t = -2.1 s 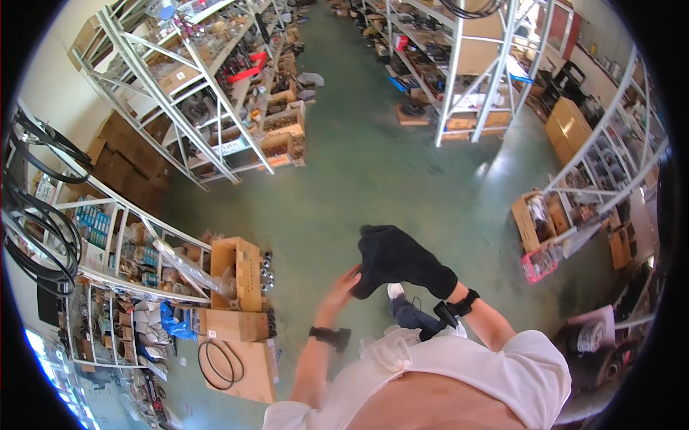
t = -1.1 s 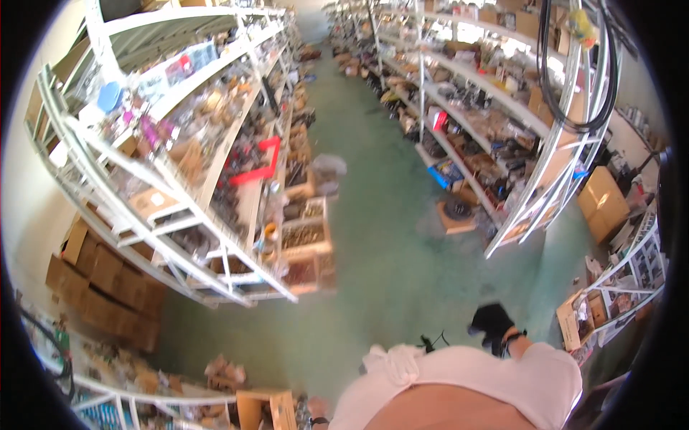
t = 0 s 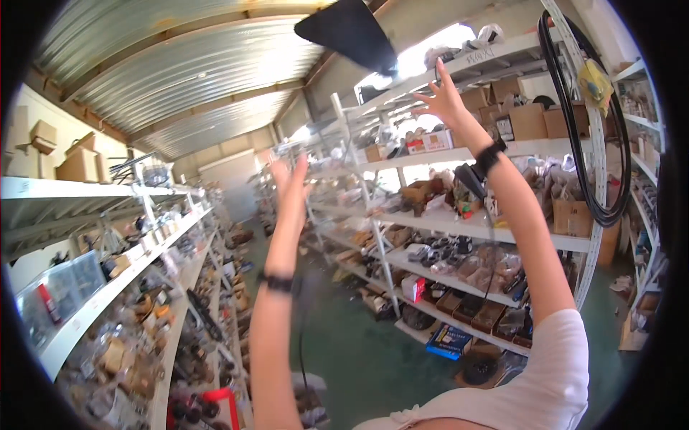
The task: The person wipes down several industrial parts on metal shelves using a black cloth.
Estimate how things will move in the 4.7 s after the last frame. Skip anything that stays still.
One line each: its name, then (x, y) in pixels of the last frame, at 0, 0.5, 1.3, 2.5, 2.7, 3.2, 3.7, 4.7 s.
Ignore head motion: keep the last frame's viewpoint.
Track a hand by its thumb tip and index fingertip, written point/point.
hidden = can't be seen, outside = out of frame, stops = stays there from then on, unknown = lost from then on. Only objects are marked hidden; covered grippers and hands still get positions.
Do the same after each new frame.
black cloth: (350, 34) (423, 321) (422, 346) (363, 318) (355, 318) (414, 320) (312, 297) (275, 290)
left hand: (304, 165)/(278, 160) (383, 331)/(384, 337) (372, 373)/(367, 366) (371, 356)/(369, 356) (362, 318)/(364, 323) (330, 336)/(329, 338) (307, 299)/(299, 292) (267, 280)/(265, 280)
right hand: (435, 73)/(436, 72) (439, 340)/(443, 339) (431, 369)/(437, 371) (369, 319)/(371, 319) (368, 301)/(369, 302) (401, 309)/(406, 309) (320, 285)/(323, 285) (274, 286)/(267, 281)

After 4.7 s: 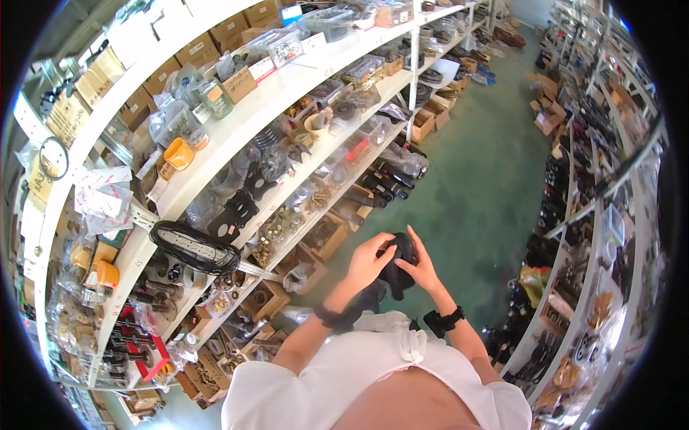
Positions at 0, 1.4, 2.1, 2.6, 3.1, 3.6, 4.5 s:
black cloth: (396, 262) (259, 120) (306, 91) (306, 98) (302, 90) (282, 87) (318, 89)
left hand: (393, 249)/(392, 240) (225, 169)/(216, 160) (230, 176)/(220, 172) (261, 155)/(246, 144) (270, 101)/(263, 100) (208, 111)/(202, 115) (334, 87)/(318, 76)
right hand: (397, 263)/(408, 227) (243, 148)/(229, 143) (295, 98)/(288, 83) (328, 88)/(325, 71) (330, 64)/(326, 59) (313, 38)/(309, 37) (332, 75)/(330, 63)

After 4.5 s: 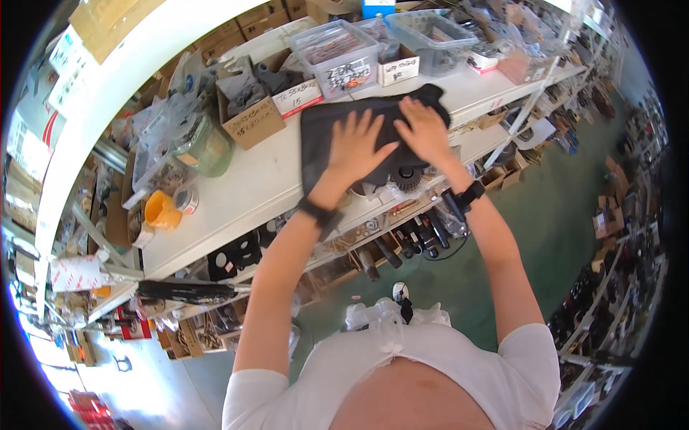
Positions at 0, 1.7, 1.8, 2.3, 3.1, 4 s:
black cloth: (371, 134) (300, 172) (303, 169) (295, 183) (301, 177) (297, 166)
left hand: (392, 149)/(377, 118) (303, 181)/(280, 160) (304, 170)/(280, 148) (305, 197)/(287, 175) (298, 168)/(276, 151) (288, 139)/(268, 129)
right hand: (398, 123)/(402, 102) (310, 150)/(304, 125) (306, 143)/(304, 120) (307, 175)/(301, 149) (271, 109)/(259, 93) (255, 97)/(255, 73)

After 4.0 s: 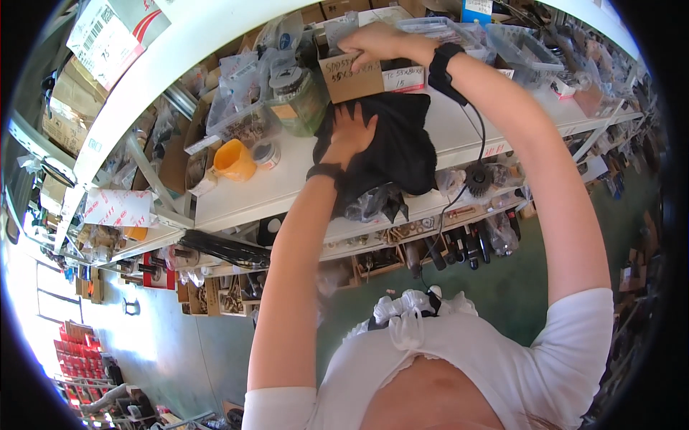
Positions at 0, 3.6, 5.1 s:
black cloth: (379, 148) (383, 163) (524, 139)
small brown cardboard box of parts with handwriting: (351, 73) (374, 84) (374, 84)
left hand: (376, 120)/(355, 106) (367, 136)/(361, 128) (525, 130)/(521, 122)
right hand: (355, 71)/(360, 47) (577, 377)/(569, 372) (653, 226)/(646, 229)

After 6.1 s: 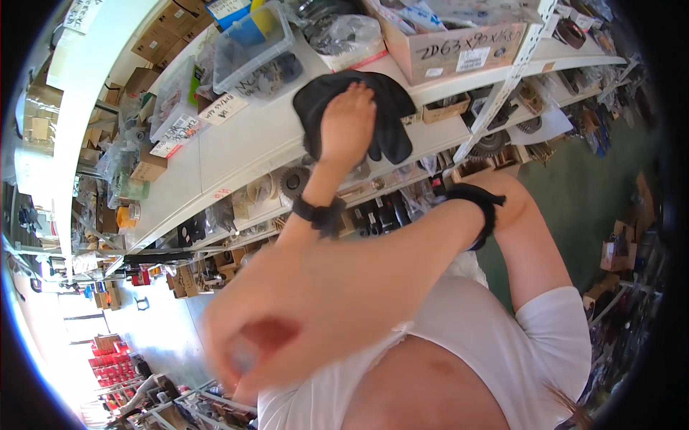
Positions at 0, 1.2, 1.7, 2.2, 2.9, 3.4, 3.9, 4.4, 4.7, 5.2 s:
black cloth: (355, 113) (308, 132) (394, 237) (474, 285) (529, 327) (560, 234) (539, 173) (549, 85) (572, 88) (565, 65)
left hand: (371, 107)/(369, 95) (326, 142)/(321, 120) (389, 206)/(389, 198) (466, 269)/(464, 260) (534, 313)/(532, 306) (548, 223)/(545, 215) (504, 163)/(499, 161) (522, 55)/(520, 48) (555, 59)/(557, 53) (538, 73)/(541, 61)
right hand: (254, 387)/(241, 371) (350, 150)/(340, 133) (407, 226)/(413, 216) (486, 285)/(492, 282) (538, 332)/(539, 332) (572, 240)/(574, 234) (559, 166)/(557, 158) (568, 109)/(567, 95) (582, 105)/(581, 97) (573, 70)/(573, 58)

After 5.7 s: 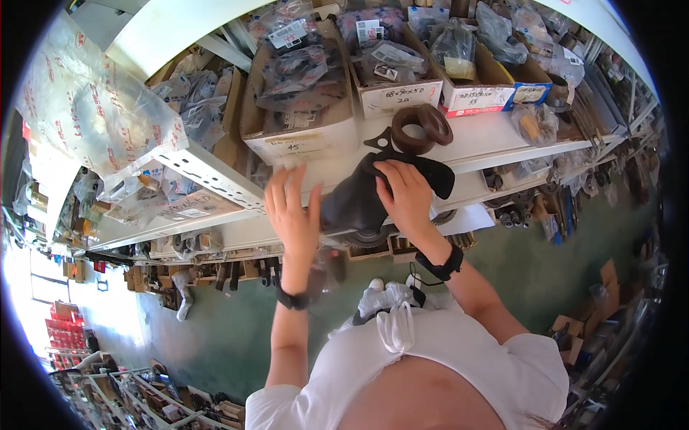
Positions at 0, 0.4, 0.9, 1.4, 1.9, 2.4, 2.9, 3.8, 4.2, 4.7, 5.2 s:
black cloth: (375, 191) (378, 190) (387, 187) (442, 220) (467, 301) (516, 292) (538, 337) (603, 325) (604, 324) (606, 348) (599, 361)
left hand: (318, 183)/(306, 167) (322, 135)/(302, 126) (319, 135)/(300, 127) (326, 129)/(303, 122) (320, 130)/(296, 124) (465, 253)/(470, 235) (524, 320)/(526, 315) (606, 312)/(607, 309) (608, 295)/(608, 291) (614, 330)/(615, 327) (606, 355)/(609, 355)
right hand: (385, 178)/(383, 166) (377, 181)/(376, 167) (393, 183)/(385, 167) (457, 222)/(452, 212) (478, 290)/(479, 279) (519, 306)/(528, 303) (546, 350)/(556, 348) (583, 354)/(591, 351) (603, 339)/(611, 336) (599, 361)/(601, 361) (588, 366)/(586, 369)

